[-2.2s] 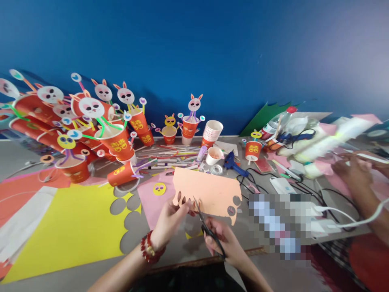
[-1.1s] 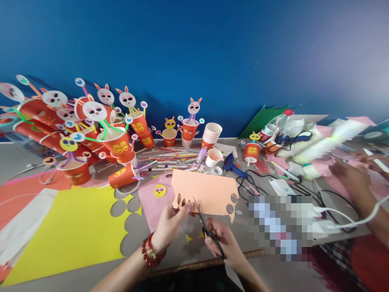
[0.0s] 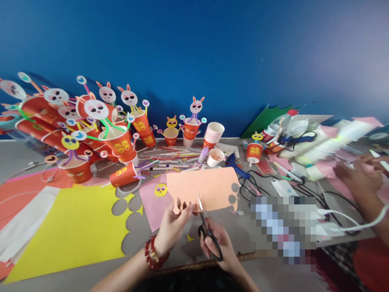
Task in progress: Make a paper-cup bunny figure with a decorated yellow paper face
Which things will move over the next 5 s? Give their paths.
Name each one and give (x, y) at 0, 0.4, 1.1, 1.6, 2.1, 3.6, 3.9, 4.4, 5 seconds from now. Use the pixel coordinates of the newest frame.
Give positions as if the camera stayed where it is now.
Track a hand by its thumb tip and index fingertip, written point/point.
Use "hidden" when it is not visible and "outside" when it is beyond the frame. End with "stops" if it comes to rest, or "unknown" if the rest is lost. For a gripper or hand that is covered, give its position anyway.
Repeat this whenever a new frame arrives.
left hand: (195, 204)/(186, 212) (195, 203)/(187, 211) (192, 203)/(191, 210) (193, 202)/(191, 209) (185, 202)/(186, 204) (193, 206)/(192, 208) (192, 205)/(193, 208) (192, 205)/(193, 207) (195, 209)/(196, 212)

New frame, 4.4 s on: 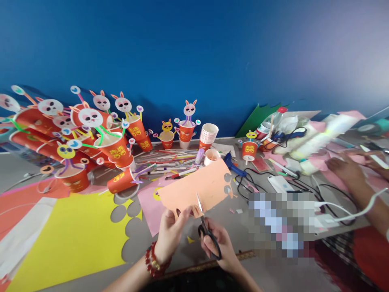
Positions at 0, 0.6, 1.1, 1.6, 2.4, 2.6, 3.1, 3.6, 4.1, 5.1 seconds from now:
left hand: (189, 206)/(190, 208) (192, 210)/(194, 213) (192, 209)/(196, 212) (192, 209)/(196, 211) (191, 208)/(197, 213) (192, 205)/(196, 212) (196, 202)/(199, 199) (195, 202)/(196, 205) stops
right hand: (204, 237)/(205, 240) (210, 239)/(206, 239) (210, 237)/(206, 236) (208, 235)/(206, 237) (202, 231)/(204, 236) (203, 229)/(203, 233) (205, 232)/(212, 241) (203, 233)/(207, 241) (200, 231)/(205, 238) (203, 228)/(204, 236)

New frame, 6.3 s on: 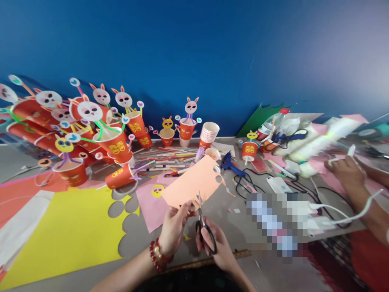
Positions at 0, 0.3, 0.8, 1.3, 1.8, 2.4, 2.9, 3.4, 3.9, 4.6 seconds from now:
black-handled scissors: (202, 221) (202, 221) (203, 222) (203, 222) (205, 224) (205, 224) (205, 225) (206, 225) stops
peach paper sheet with cut-out holes: (193, 184) (192, 184) (194, 184) (196, 184) (197, 185) (198, 187) (199, 188) (199, 188) (200, 190) (205, 195)
left hand: (191, 200)/(192, 199) (191, 199)/(193, 199) (191, 200)/(192, 200) (191, 201)/(192, 200) (191, 200)/(194, 205) (191, 200)/(194, 203) (191, 200)/(195, 205) (191, 200)/(194, 204) (191, 201)/(192, 206) (193, 203)/(194, 213)
right hand: (200, 225)/(201, 235) (200, 226)/(200, 236) (200, 227)/(201, 236) (201, 228)/(202, 239) (203, 229)/(206, 238) (205, 231)/(209, 241) (204, 231)/(209, 240) (204, 232)/(209, 241) (204, 233)/(210, 241) (204, 236)/(211, 240)

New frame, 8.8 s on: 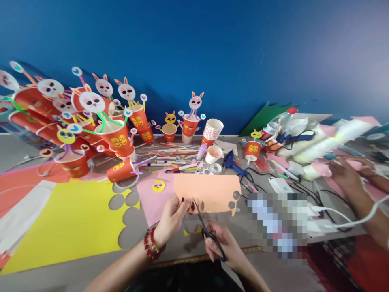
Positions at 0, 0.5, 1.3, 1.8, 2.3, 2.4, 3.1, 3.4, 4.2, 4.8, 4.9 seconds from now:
peach paper sheet with cut-out holes: (207, 193) (207, 193) (206, 191) (205, 190) (203, 189) (200, 189) (201, 187) (201, 187) (197, 185) stops
left hand: (190, 196)/(192, 207) (191, 197)/(191, 208) (191, 196)/(191, 207) (191, 198)/(192, 206) (191, 198)/(192, 207) (191, 198)/(192, 207) (191, 201)/(194, 210) (192, 201)/(195, 209) (194, 204)/(197, 213) stops

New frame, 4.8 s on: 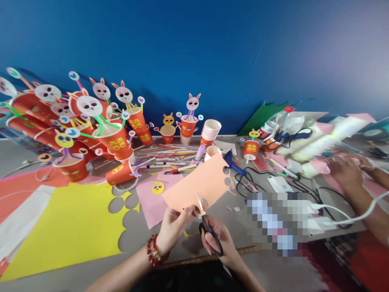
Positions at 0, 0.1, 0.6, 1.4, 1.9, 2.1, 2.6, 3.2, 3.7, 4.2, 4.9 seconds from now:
black-handled scissors: (205, 222) (205, 222) (204, 222) (205, 220) (204, 220) (203, 220) (202, 219) (211, 229) (228, 221) (237, 209) (218, 201)
peach paper sheet with cut-out holes: (197, 187) (197, 187) (196, 186) (197, 186) (197, 185) (197, 185) (199, 187) (200, 188) (200, 194) (207, 189) (210, 186)
left hand: (193, 204)/(197, 213) (194, 204)/(197, 213) (193, 205)/(197, 214) (194, 207)/(199, 216) (195, 206)/(198, 213) (195, 206)/(198, 214) (192, 205)/(196, 212) (191, 202)/(192, 204) (199, 204)/(199, 204) (205, 202)/(197, 204) (202, 189)/(202, 187)
right hand: (206, 233)/(205, 237) (205, 233)/(205, 238) (205, 233)/(204, 238) (207, 232)/(202, 236) (203, 229)/(200, 234) (200, 228)/(198, 233) (203, 229)/(196, 235) (219, 249)/(212, 248) (224, 231)/(227, 235) (230, 218)/(232, 222) (209, 205)/(216, 198)

